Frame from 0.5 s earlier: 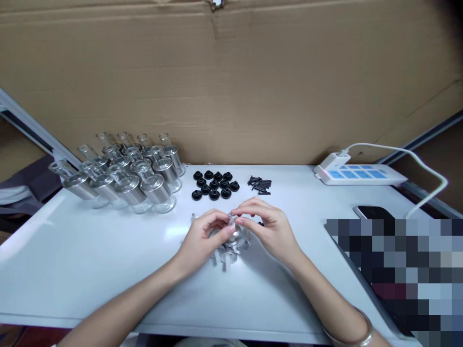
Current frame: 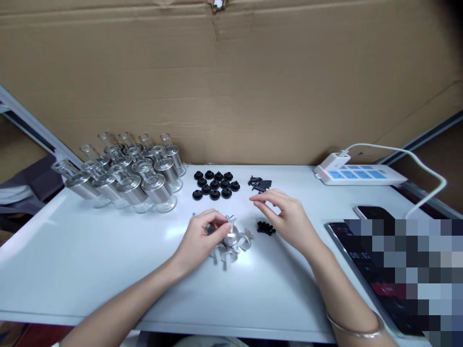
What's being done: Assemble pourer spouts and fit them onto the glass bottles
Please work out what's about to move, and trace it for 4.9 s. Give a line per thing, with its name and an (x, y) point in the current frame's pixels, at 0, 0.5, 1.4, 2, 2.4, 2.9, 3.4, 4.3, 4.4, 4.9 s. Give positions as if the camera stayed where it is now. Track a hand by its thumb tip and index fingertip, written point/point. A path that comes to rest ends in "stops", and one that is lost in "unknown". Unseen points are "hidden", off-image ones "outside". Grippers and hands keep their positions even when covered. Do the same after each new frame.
silver metal pourer spout: (230, 229) (230, 229) (230, 230) (232, 232) (233, 230) (234, 229) (234, 229) (233, 229) (231, 225) (234, 219)
small black spout tip: hidden hidden (244, 213) (243, 220) (242, 226) (242, 223) (241, 224) (238, 221) hidden hidden
left hand: (231, 224)/(229, 232) (229, 223)/(227, 231) (231, 225)/(232, 231) (234, 229)/(236, 236) (232, 229)/(237, 236) (233, 226)/(238, 235) (234, 228)/(235, 236) (233, 223)/(230, 233) (232, 221)/(230, 229) (212, 197)/(216, 188)
right hand: (256, 202)/(249, 205) (259, 220)/(264, 226) (241, 216)/(234, 211) (240, 227)/(232, 223) (243, 224)/(234, 224) (244, 217)/(234, 220) (238, 228)/(243, 227) (234, 224)/(233, 223) (231, 224)/(229, 218) (238, 213)/(237, 211)

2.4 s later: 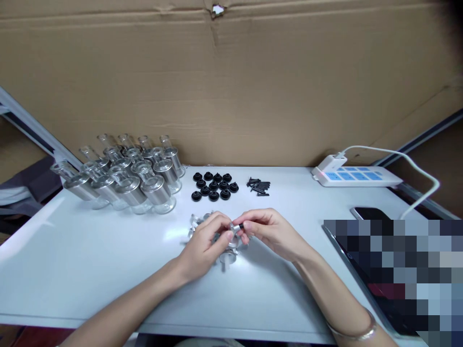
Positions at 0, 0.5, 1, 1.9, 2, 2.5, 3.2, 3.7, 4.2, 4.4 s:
silver metal pourer spout: (232, 230) (233, 229) (233, 230) (231, 230) (230, 226) (233, 220) (247, 205) (243, 209) (239, 215) (238, 217)
round black stopper: (213, 196) (213, 196) (213, 196) (213, 196) (213, 196) (213, 196) (224, 207) (227, 217) stops
left hand: (231, 230)/(235, 237) (231, 227)/(237, 236) (232, 229)/(234, 237) (232, 224)/(229, 234) (230, 222)/(229, 230) (211, 198)/(215, 189) (222, 211)/(222, 203) (226, 226)/(224, 218) stops
right hand: (241, 225)/(233, 225) (242, 218)/(233, 221) (236, 229)/(241, 228) (233, 225)/(232, 224) (230, 225)/(228, 219) (237, 214)/(236, 212) (250, 201)/(251, 198) (248, 205)/(248, 200) (240, 217)/(239, 211) (239, 219)/(237, 214)

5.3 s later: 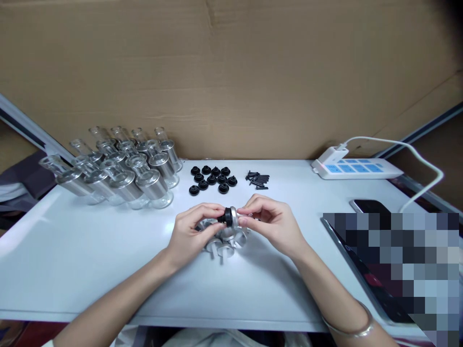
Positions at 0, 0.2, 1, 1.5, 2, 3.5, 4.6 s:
silver metal pourer spout: (235, 217) (234, 217) (224, 207) (228, 208) (226, 208) (226, 216) (226, 208)
small black spout tip: hidden hidden (234, 203) hidden hidden hidden (218, 196)
round black stopper: (226, 217) (226, 217) (217, 210) (227, 213) (226, 212) (226, 220) (229, 219)
left hand: (223, 223)/(223, 219) (223, 223)/(223, 219) (219, 216)/(217, 210) (224, 218)/(222, 206) (224, 216)/(227, 205) (221, 224)/(230, 215) (222, 218)/(224, 211)
right hand: (236, 220)/(238, 217) (236, 221)/(238, 216) (231, 212)/(228, 203) (224, 222)/(224, 207) (227, 217)/(225, 207) (226, 229)/(230, 219) (229, 213)/(226, 208)

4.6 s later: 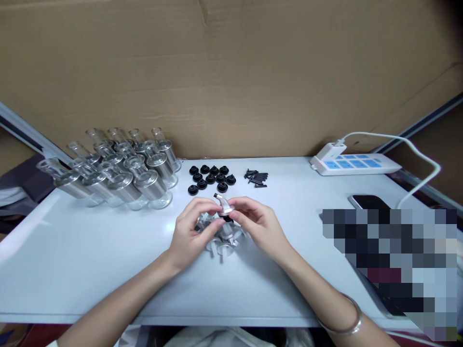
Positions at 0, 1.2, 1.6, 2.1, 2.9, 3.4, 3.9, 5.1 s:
silver metal pourer spout: (225, 207) (223, 223) (217, 221) (213, 218) (218, 222) (215, 219) (216, 218) (219, 223)
small black spout tip: (216, 196) (223, 207) (221, 205) (215, 203) (219, 208) (217, 206) (216, 204) (224, 214)
round black stopper: (227, 218) (222, 232) (217, 231) (212, 228) hidden hidden hidden (208, 228)
thin black flip lever: hidden (257, 185) (260, 193) (249, 186) (253, 192) (256, 192) (229, 214) (230, 221)
left hand: (221, 217)/(223, 210) (226, 215)/(219, 212) (222, 209)/(213, 213) (212, 205)/(215, 211) (225, 213)/(221, 217) (224, 213)/(218, 215) (221, 211)/(218, 212) (225, 221)/(227, 210)
right hand: (228, 212)/(225, 207) (262, 194)/(255, 183) (265, 195)/(256, 193) (267, 190)/(261, 188) (259, 197)/(253, 191) (261, 195)/(256, 196) (226, 217)/(220, 218) (230, 216)/(226, 218)

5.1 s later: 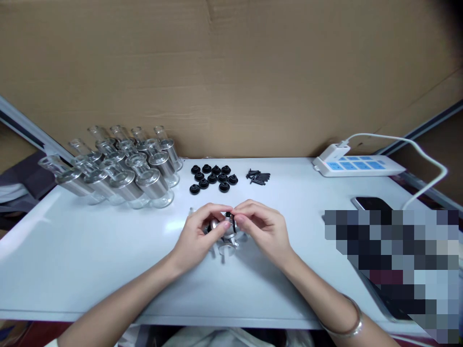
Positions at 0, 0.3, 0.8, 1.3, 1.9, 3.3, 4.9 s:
glass bottle with steel sleeve: (153, 185) (153, 185) (153, 185) (153, 185) (153, 185) (153, 185) (201, 251)
silver metal pourer spout: (221, 224) (221, 219) (221, 221) (221, 222) (224, 215) (230, 212) (260, 200)
small black spout tip: (227, 214) (221, 207) (216, 205) (217, 206) (220, 198) (227, 197) (267, 184)
round black stopper: (211, 228) (214, 231) (219, 235) (220, 236) (223, 226) (230, 221) (254, 207)
thin black flip lever: (233, 222) (227, 214) (224, 210) (223, 209) (226, 202) (230, 200) (270, 186)
left hand: (228, 221)/(230, 210) (224, 214)/(222, 206) (222, 210)/(216, 205) (222, 210)/(215, 208) (223, 213)/(220, 197) (220, 218)/(234, 215) (217, 267)/(204, 223)
right hand: (233, 216)/(229, 218) (228, 226)/(220, 206) (223, 233)/(219, 204) (227, 232)/(220, 208) (226, 222)/(230, 213) (233, 211)/(235, 201) (262, 187)/(256, 184)

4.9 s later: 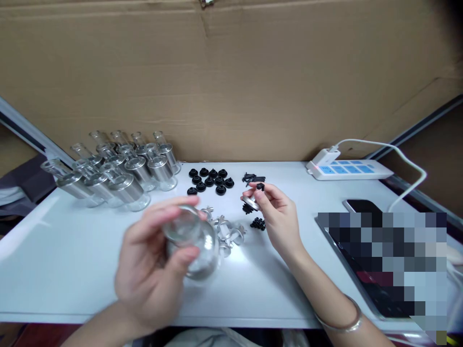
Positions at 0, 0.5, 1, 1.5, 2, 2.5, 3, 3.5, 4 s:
glass bottle with steel sleeve: (194, 246) (257, 271) (254, 273) (266, 280) (263, 277) (264, 278) (264, 277) (269, 281) (233, 318)
silver metal pourer spout: (252, 201) (258, 198) (299, 278) (284, 273) (279, 275) (270, 264) (267, 264) (273, 269) (205, 322)
small black spout tip: (260, 187) (266, 184) (311, 253) (288, 254) (279, 267) (274, 259) (267, 259) (271, 265) (160, 309)
round black stopper: (247, 208) (252, 206) (289, 295) hidden hidden hidden hidden hidden hidden
thin black flip lever: (262, 188) (267, 184) (322, 255) (298, 255) (291, 264) (285, 256) (276, 254) (282, 259) (188, 292)
left hand: (207, 259)/(196, 218) (278, 290)/(265, 244) (276, 288)/(259, 236) (263, 247)/(292, 265) (265, 245)/(287, 261) (267, 244)/(280, 260) (259, 242)/(276, 273) (264, 251)/(283, 287) unknown
right hand: (254, 189)/(249, 187) (262, 185)/(254, 183) (315, 269)/(283, 260) (281, 267)/(269, 263) (275, 276)/(262, 266) (289, 259)/(258, 237) (276, 248)/(241, 238) (289, 256)/(250, 249) outside/(309, 272)

